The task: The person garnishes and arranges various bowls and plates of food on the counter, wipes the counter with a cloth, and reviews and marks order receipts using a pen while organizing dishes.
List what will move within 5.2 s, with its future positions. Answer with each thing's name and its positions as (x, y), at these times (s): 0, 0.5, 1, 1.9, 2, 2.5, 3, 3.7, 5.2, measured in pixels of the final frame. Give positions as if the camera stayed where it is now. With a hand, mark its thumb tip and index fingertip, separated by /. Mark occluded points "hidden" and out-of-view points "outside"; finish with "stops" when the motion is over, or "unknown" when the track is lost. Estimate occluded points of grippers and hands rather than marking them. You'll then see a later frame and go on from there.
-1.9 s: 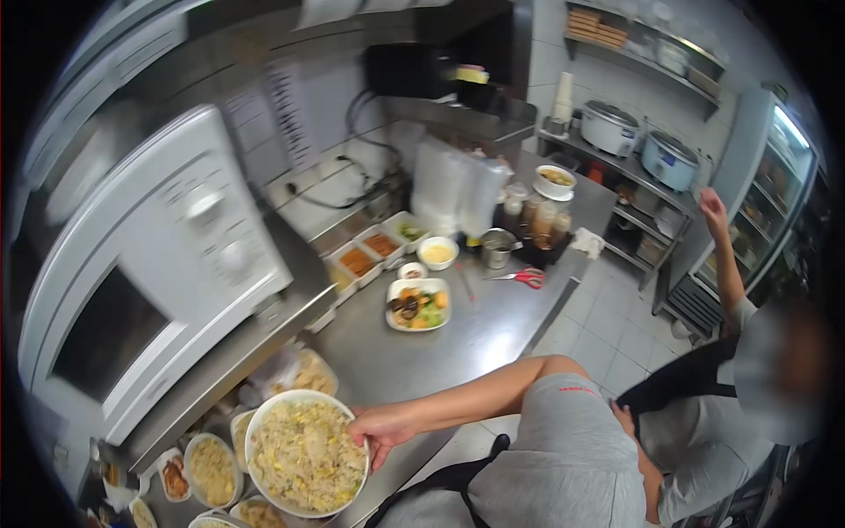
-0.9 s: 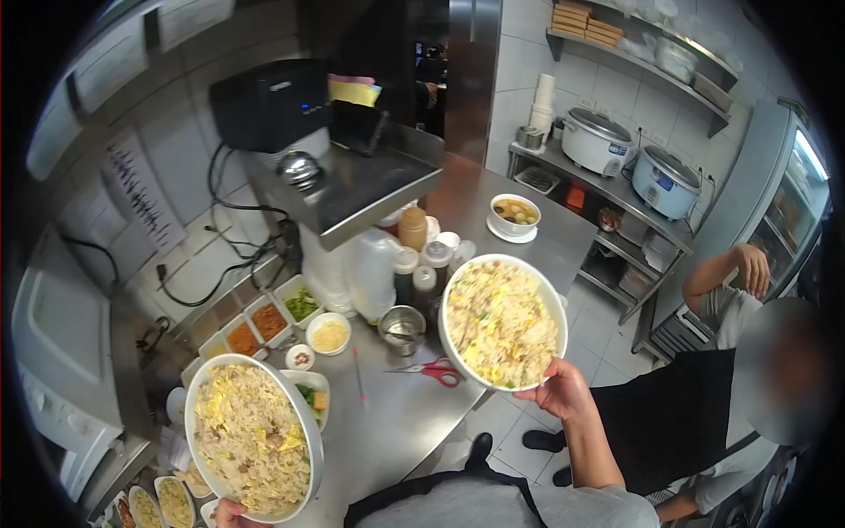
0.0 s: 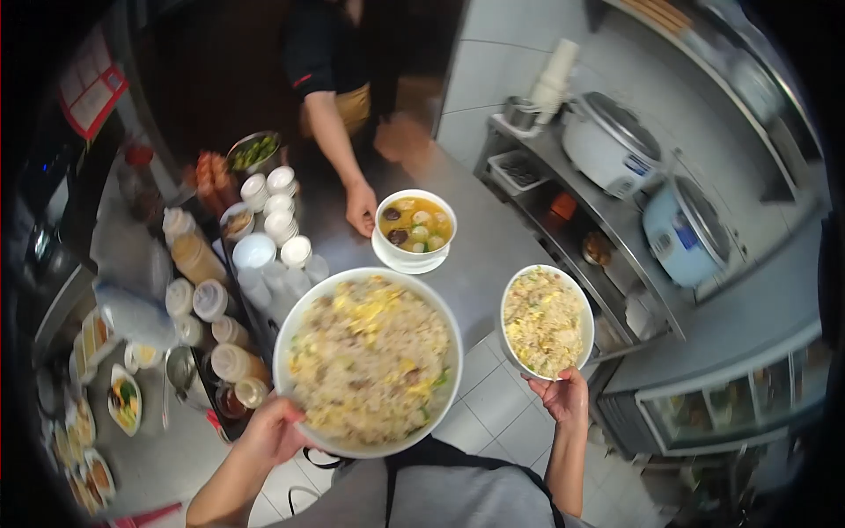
white bowl of fried rice: (545, 322) (550, 262) (501, 230) (439, 177) stops
white bowl of fried rice: (367, 362) (445, 302) (456, 287) (477, 230) stops
white wiping cloth: (386, 387) (386, 387) (386, 387) (386, 387) (386, 387) (323, 460) (262, 523) (188, 458) (172, 473)
square dish of mixed vegetables: (124, 400) (124, 400) (124, 400) (124, 400) (124, 400) (124, 400) (124, 400) (124, 400) (133, 442)
left hand: (296, 414)/(326, 385) (438, 345)/(416, 327) (471, 320)/(440, 315) (483, 262)/(462, 268) (485, 293)/(476, 291) unknown
right hand: (560, 371)/(543, 351) (573, 292)/(555, 288) (529, 244)/(513, 243) (497, 190)/(488, 189) (496, 187)/(490, 188) unknown

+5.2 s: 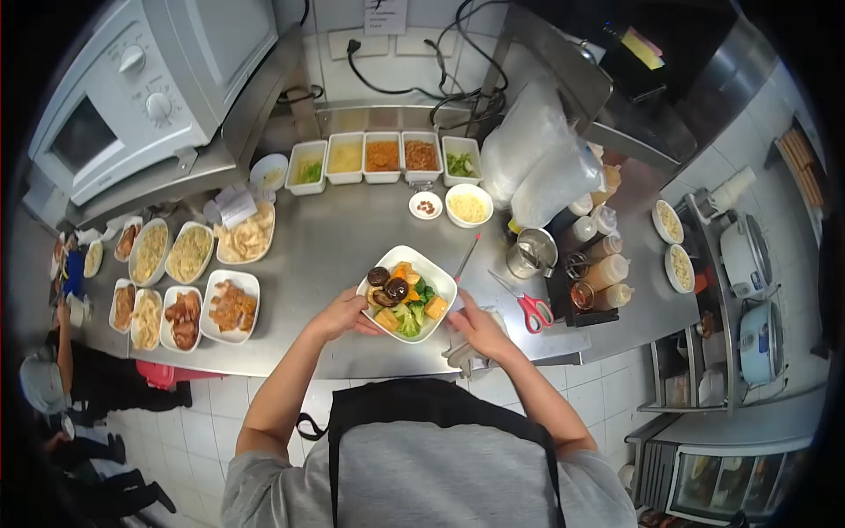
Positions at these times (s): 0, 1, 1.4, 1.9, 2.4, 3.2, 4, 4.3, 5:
white wiping cloth: (473, 346) (447, 286) (486, 277) stops
square dish of mixed vegetables: (407, 294) (400, 328) (402, 311) (506, 303) (683, 309) (650, 243) (650, 234) stops
printed order receipt: hidden hidden hidden hidden hidden (630, 206) (489, 227) (292, 381) (218, 314)
square dish of sliced crispy pork: (232, 306) (232, 306) (232, 306) (232, 306) (232, 306) (232, 306) (232, 306) (232, 306) (312, 302)
left hand: (369, 301)/(383, 294) (360, 333)/(380, 312) (362, 307)/(378, 295) (477, 256)/(472, 275) unknown
right hand: (448, 321)/(454, 297) (438, 275)/(434, 273) (428, 283)/(422, 265) (549, 279)/(535, 262) (700, 339)/(700, 324) (649, 256)/(648, 259) (489, 313)/(460, 318) (284, 340)/(284, 329) (335, 315)/(325, 297)

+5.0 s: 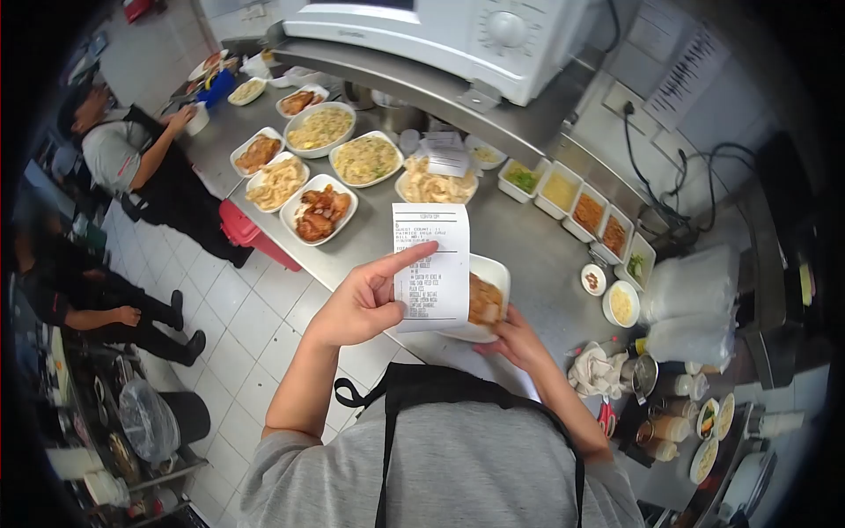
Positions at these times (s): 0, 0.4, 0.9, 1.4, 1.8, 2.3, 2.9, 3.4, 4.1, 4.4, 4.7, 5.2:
printed order receipt: (432, 267) (613, 308) (698, 368) (703, 373) (681, 358) (461, 329) (249, 271) (275, 233) (406, 350) (398, 347) (407, 348) (422, 348)
square dish of sliced crispy pork: (478, 300) (684, 431) (678, 476) (687, 451) (696, 453) hidden hidden hidden (691, 447) stops
square dish of roast chicken: (319, 211) (319, 211) (319, 211) (319, 211) (319, 211) (319, 211) (317, 210) (422, 279) (565, 313) stops
square dish of battered fried strips: (277, 182) (277, 182) (277, 182) (277, 182) (277, 182) (277, 182) (277, 182) (279, 185) (481, 316) stops
left hand: (402, 314)/(433, 248) (578, 338)/(618, 293) (675, 387)/(705, 355) (680, 397)/(708, 356) (654, 384)/(688, 342) (434, 331)/(462, 313) (239, 250)/(250, 250) (268, 212)/(273, 203) (450, 326)/(457, 295) (439, 328)/(443, 288) (450, 335)/(456, 296) (455, 333)/(457, 294)
right hand: (490, 325)/(486, 301) (680, 472)/(685, 449) (671, 490)/(671, 487) (680, 462)/(676, 454) (707, 467)/(705, 454) (491, 343)/(476, 344) (319, 240)/(337, 226) (450, 304)/(448, 280) (548, 315)/(554, 293) (462, 308)/(460, 288) (481, 333)/(497, 312) (508, 327)/(508, 307)

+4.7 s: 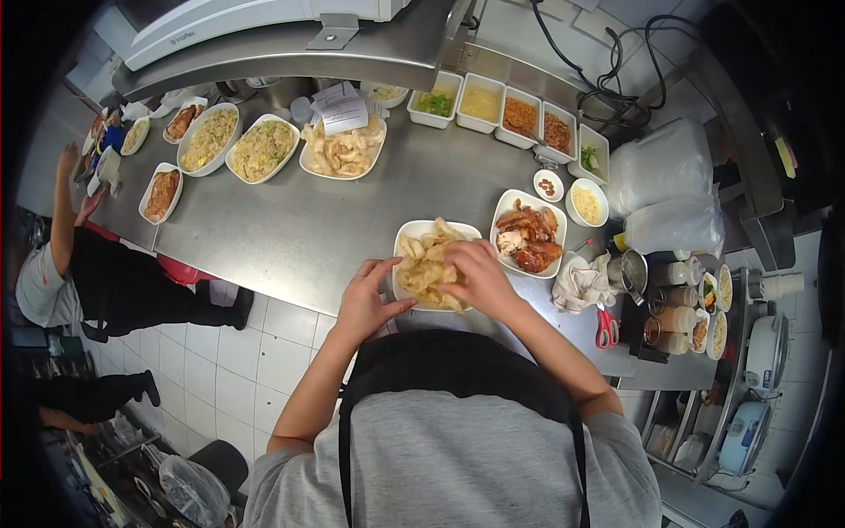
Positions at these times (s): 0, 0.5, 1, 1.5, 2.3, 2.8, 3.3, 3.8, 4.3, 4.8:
printed order receipt: (370, 332) (385, 326) (385, 319) (380, 306) (380, 306) (381, 309) (383, 309) (354, 322) (362, 347) (492, 350)
left hand: (410, 302)/(400, 259) (414, 298)/(401, 255) (419, 283)/(419, 256) (413, 261)/(413, 240) (414, 260)/(418, 236) (423, 269)/(435, 242) (419, 265)/(425, 239) (384, 279)/(384, 258) (394, 295)/(398, 270) (536, 305)/(533, 300)
right hand: (441, 290)/(450, 262) (469, 271)/(462, 250) (472, 294)/(472, 255) (445, 299)/(449, 278) (437, 289)/(439, 281) (448, 276)/(448, 267) (478, 299)/(479, 291) (518, 235)/(512, 223) (550, 251)/(556, 222) (664, 265)/(683, 269)

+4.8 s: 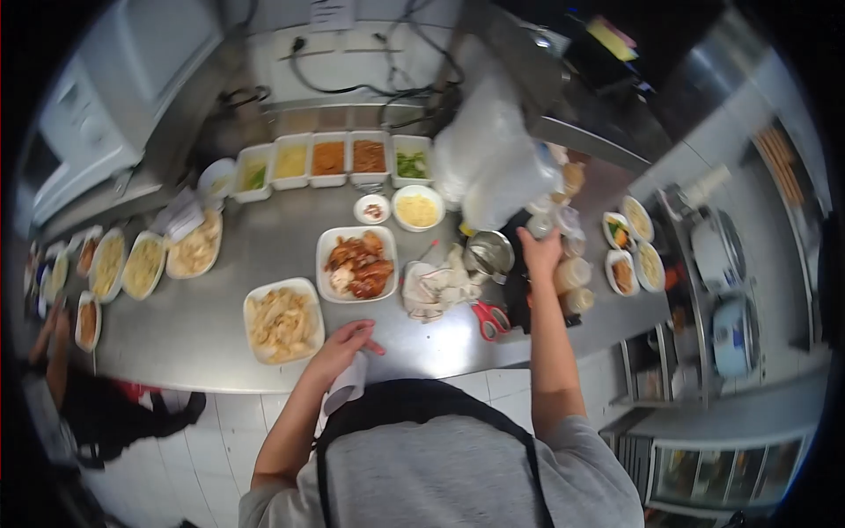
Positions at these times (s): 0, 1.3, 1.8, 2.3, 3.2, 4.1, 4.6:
printed order receipt: (346, 383) (336, 379) (353, 345) (382, 356) (518, 284) (555, 298) (337, 414)
square dish of roast chicken: (357, 264) (357, 264) (358, 264) (373, 283) stops
small clear bottle with pour spout: (539, 227) (459, 242) (552, 232) (539, 234) stops
squeeze bottle of dark sauce: hidden hidden hidden (545, 205) (549, 191) (599, 219) (476, 299)
left hand: (368, 328)/(375, 323) (354, 330)/(359, 322) (340, 291)/(333, 283) (366, 322)/(349, 307) (538, 245)/(533, 208) (592, 261)/(564, 203) (375, 377)/(368, 366)
right hand: (520, 229)/(549, 223) (448, 262)/(459, 229) (534, 231)/(555, 217) (540, 219)/(544, 189) (550, 207)/(541, 180) (586, 237)/(592, 191) (458, 313)/(448, 273)

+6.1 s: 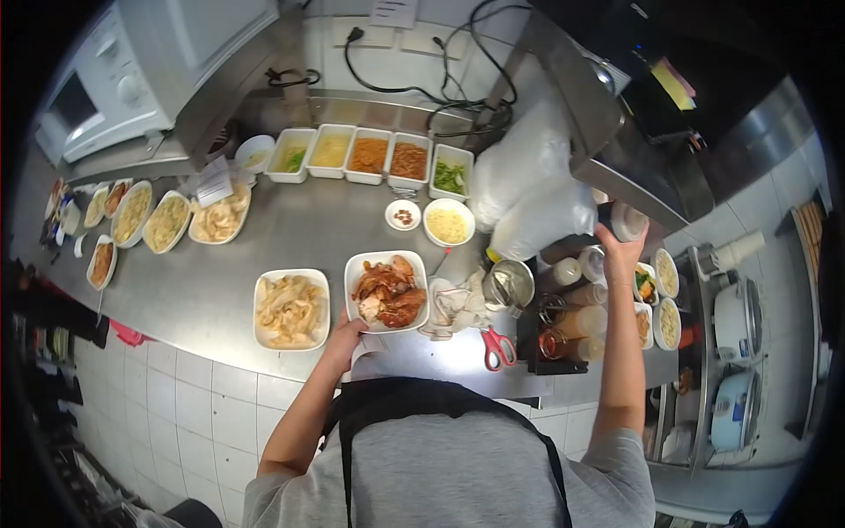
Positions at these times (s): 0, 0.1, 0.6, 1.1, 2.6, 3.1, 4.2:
printed order receipt: (366, 360) (365, 364) (292, 387) (287, 383) hidden hidden hidden
square dish of roast chicken: (387, 290) (384, 296) (312, 285) (332, 287) (633, 371) (636, 329) (630, 326)
squeeze bottle of dark sauce: (623, 222) (601, 218) (572, 247) stops
left hand: (365, 327)/(365, 305) (361, 331)/(358, 303) (283, 340)/(283, 304) (288, 335)/(292, 293) (649, 290)/(622, 274) (662, 286)/(635, 279) (659, 274)/(613, 267)
right hand: (598, 227)/(631, 204) (580, 231)/(608, 198) (570, 257)/(568, 215) (432, 326)/(444, 307) (655, 382)/(642, 375) (660, 341)/(647, 343) (656, 278)/(662, 277)

